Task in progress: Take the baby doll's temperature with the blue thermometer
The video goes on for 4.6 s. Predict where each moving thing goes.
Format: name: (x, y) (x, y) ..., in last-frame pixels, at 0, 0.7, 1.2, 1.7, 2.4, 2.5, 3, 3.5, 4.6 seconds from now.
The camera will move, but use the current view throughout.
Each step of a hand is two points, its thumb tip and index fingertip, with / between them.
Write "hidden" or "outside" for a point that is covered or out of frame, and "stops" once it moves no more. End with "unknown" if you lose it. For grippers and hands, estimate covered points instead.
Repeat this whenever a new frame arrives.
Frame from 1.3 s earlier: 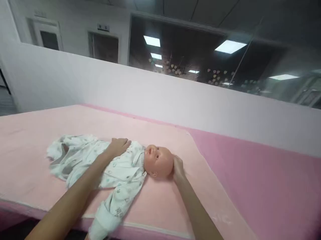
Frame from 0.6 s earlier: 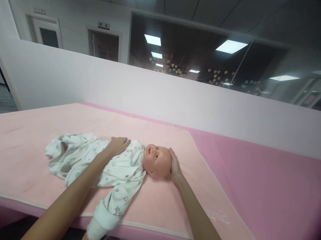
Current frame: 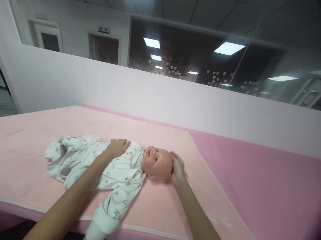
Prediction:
left hand: (129, 142)/(127, 148) (130, 142)/(127, 148) (130, 142)/(127, 148) (130, 142)/(127, 148) (130, 165)/(137, 158) (134, 165)/(140, 158) (131, 140)/(134, 141) (131, 138)/(130, 143) (132, 154)/(135, 152)
right hand: (171, 153)/(169, 150) (169, 151)/(159, 153) (171, 150)/(168, 146) (169, 149)/(159, 153) (168, 149)/(158, 151) (168, 149)/(157, 152) (141, 149)/(138, 151) (142, 145)/(143, 150) (166, 132)/(163, 139)

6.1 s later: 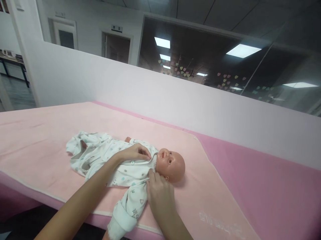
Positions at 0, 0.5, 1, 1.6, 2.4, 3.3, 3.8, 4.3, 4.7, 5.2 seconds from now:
left hand: (151, 159)/(152, 160) (150, 158)/(152, 160) (146, 162)/(148, 161) (142, 168)/(149, 163) (145, 162)/(147, 163) (145, 162)/(149, 158) (145, 162)/(150, 160) (144, 165)/(149, 161) (145, 164)/(149, 161) (146, 162)/(148, 161)
right hand: (154, 182)/(150, 176) (145, 168)/(140, 162) (147, 166)/(146, 164) (147, 166)/(147, 166) (149, 164)/(148, 165) (148, 163)/(147, 165) (149, 164)/(149, 165) (147, 163)/(146, 168) (147, 164)/(148, 164) (149, 163)/(147, 163)

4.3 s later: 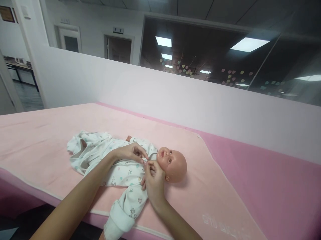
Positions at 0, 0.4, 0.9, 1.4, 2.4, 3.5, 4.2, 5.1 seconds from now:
left hand: (143, 163)/(148, 160) (144, 162)/(148, 159) (145, 160)/(147, 159) (146, 158)/(147, 160) (146, 158)/(147, 158) (147, 158)/(150, 157) (146, 157)/(149, 159) (132, 166)/(137, 159)
right hand: (146, 162)/(145, 167) (146, 162)/(147, 163) (148, 161)/(146, 162) (147, 162)/(145, 163) (147, 162)/(142, 161) (145, 162)/(148, 165) (146, 161)/(148, 164) (136, 160)/(131, 156)

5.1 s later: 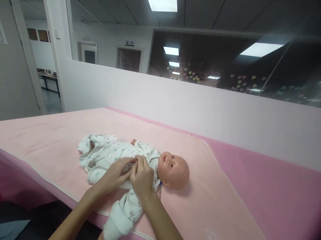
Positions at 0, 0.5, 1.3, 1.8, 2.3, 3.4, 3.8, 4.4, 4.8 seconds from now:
left hand: (134, 169)/(139, 162) (130, 169)/(132, 159) (130, 169)/(135, 162) (129, 169)/(133, 165) (128, 168)/(133, 166) (128, 168)/(132, 168) (127, 170)/(130, 169) (127, 169)/(132, 165) (129, 169)/(135, 163)
right hand: (137, 164)/(133, 159) (134, 165)/(131, 163) (138, 166)/(131, 163) (136, 167)/(131, 164) (135, 168)/(130, 165) stops

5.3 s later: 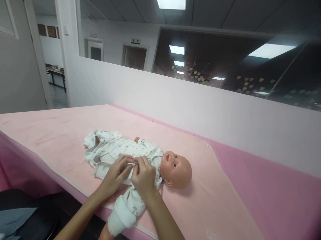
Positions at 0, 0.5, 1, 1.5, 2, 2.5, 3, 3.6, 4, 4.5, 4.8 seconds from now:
left hand: (131, 164)/(135, 164) (130, 163)/(136, 161) (129, 161)/(131, 161) (129, 162)/(134, 162) (132, 165)/(138, 159) (132, 165)/(138, 160) (132, 164)/(138, 157) (123, 160)/(125, 157) (124, 161)/(125, 160) (122, 161)/(123, 157) (122, 161)/(123, 158)
right hand: (138, 165)/(134, 162) (138, 163)/(134, 158) (136, 166)/(131, 157) (136, 167)/(131, 157) (136, 165)/(131, 157) (137, 165)/(132, 154) (137, 164)/(134, 154) (125, 161)/(126, 159) stops

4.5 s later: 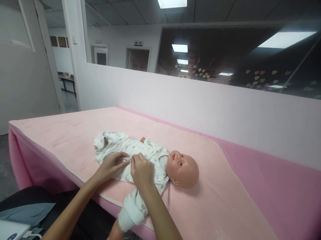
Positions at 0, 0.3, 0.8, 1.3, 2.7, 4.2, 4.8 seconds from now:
blue-tipped thermometer: (170, 195) (170, 195) (170, 195) (170, 195) (169, 194) (187, 172) (188, 182)
left hand: (129, 161)/(130, 157) (129, 161)/(130, 158) (130, 160)/(130, 159) (129, 161)/(127, 160) (131, 160)/(133, 160) (155, 144)/(157, 145) (155, 144)/(157, 146)
right hand: (133, 159)/(133, 160) (134, 160)/(133, 160) (134, 159)/(134, 160) (134, 158)/(134, 160) (171, 206)/(172, 206) (212, 165)/(222, 194) (210, 164)/(222, 193)

